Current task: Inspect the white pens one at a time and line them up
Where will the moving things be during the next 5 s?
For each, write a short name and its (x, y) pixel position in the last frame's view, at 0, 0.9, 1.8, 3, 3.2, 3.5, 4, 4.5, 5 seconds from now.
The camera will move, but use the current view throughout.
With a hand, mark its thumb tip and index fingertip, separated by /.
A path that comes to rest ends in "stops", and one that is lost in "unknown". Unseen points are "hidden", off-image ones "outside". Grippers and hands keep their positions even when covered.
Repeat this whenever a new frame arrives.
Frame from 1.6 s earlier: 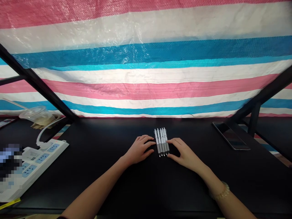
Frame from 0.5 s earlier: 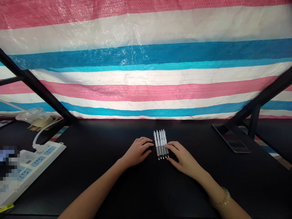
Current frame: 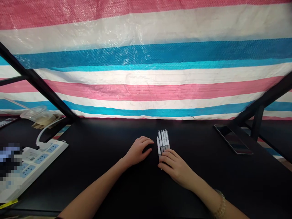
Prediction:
white pen with grey grip: (159, 151) (156, 156) (154, 151) (154, 152) (154, 154) (155, 154) (156, 158) (155, 158) (155, 156)
left hand: (151, 149)/(155, 144) (157, 150)/(159, 148) (153, 145)/(153, 143) (156, 149)/(154, 149) (153, 145)/(153, 145) (154, 146)/(154, 145) stops
right hand: (163, 165)/(158, 167) (159, 171)/(159, 183) (160, 166)/(161, 179) (159, 164)/(161, 173) (161, 162)/(157, 170) (160, 169)/(161, 172) (160, 169)/(159, 175) (160, 171)/(157, 172) (158, 178)/(162, 177)

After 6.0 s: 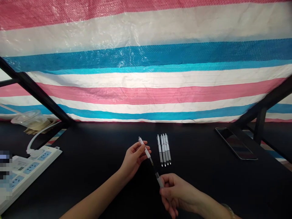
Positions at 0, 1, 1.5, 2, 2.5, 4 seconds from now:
white pen with grey grip: (150, 159) (154, 164) (154, 164) (155, 164) (151, 161) (152, 164)
left hand: (147, 144)/(147, 143) (153, 153)/(153, 152) (154, 154)/(155, 154) (153, 154)/(155, 152) (151, 150)/(153, 148) (152, 151)/(149, 141)
right hand: (159, 193)/(162, 191) (160, 175)/(156, 184) (159, 180)/(159, 185) (160, 172)/(155, 178) (154, 173)/(149, 177) (160, 175)/(151, 170)

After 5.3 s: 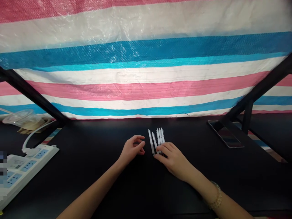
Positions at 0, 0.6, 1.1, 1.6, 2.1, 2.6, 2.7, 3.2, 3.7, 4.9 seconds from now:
white pen with grey grip: (155, 144) (161, 144) (148, 152) (149, 154) (149, 156) (149, 157) (149, 157) (147, 155) (144, 152) (149, 154)
left hand: (146, 142)/(145, 139) (144, 141)/(144, 139) (143, 140)/(145, 140) (146, 142)/(148, 142) (147, 143)/(150, 142) (147, 142)/(149, 142) (147, 142)/(149, 141) (143, 139)/(145, 139) (136, 134)/(138, 133) (146, 143)/(148, 143)
right hand: (160, 157)/(156, 158) (169, 152)/(169, 149) (156, 161)/(146, 163) (155, 159)/(149, 175) (153, 165)/(150, 171) (153, 167)/(153, 170) (153, 169)/(153, 169) (151, 179)/(156, 176) (152, 181)/(156, 177) (153, 168)/(155, 170)

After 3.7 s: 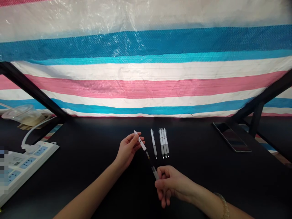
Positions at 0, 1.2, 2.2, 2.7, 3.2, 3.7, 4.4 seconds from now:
white pen with grey grip: (147, 154) (152, 156) (152, 156) (151, 156) (151, 162) (150, 162) (150, 157)
left hand: (139, 134)/(141, 134) (149, 145)/(150, 144) (149, 144)/(150, 143) (149, 145)/(150, 145) (151, 147)/(148, 141) (150, 145)/(147, 139) (148, 141)/(145, 136)
right hand: (155, 186)/(159, 180) (156, 171)/(158, 173) (155, 172)/(156, 173) (156, 167)/(153, 175) (158, 175)/(148, 173) stops

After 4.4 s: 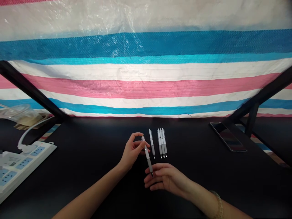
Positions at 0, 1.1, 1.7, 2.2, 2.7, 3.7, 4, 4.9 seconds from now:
white pen with grey grip: (148, 156) (149, 142) stops
white pen with grey grip: (160, 143) (160, 143) (161, 143) (166, 146) (173, 143) (151, 153) stops
left hand: (146, 141)/(143, 136) (150, 153)/(152, 152) (150, 153)/(153, 152) (148, 152)/(150, 150) (148, 151)/(150, 147) (144, 141)/(144, 140) (145, 143)/(145, 143) (148, 146)/(148, 146)
right hand: (155, 175)/(146, 173) (159, 160)/(157, 161) (158, 161)/(158, 164) (169, 157)/(159, 156) (179, 149)/(174, 150) (159, 169)/(154, 157) (156, 165)/(150, 172) (155, 168)/(155, 177)

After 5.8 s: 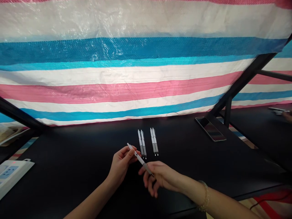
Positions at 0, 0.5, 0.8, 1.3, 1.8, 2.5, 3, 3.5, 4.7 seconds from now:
white pen with grey grip: (140, 159) (140, 159) (139, 159) (138, 158) (138, 158) (132, 155) (138, 159) stops
left hand: (136, 148)/(136, 149) (136, 148)/(136, 150) (135, 147)/(136, 148) (133, 146)/(134, 146) (132, 146)/(133, 146) (120, 139)/(121, 139) (135, 148)/(135, 150) (133, 146)/(134, 148) (133, 147)/(134, 148)
right hand: (145, 167)/(141, 176) (143, 171)/(142, 177) (145, 169)/(144, 174) (146, 169)/(146, 172) (146, 167)/(146, 169) (146, 180)/(149, 175) (145, 175)/(149, 174) (145, 170)/(146, 170) (146, 161)/(145, 178)

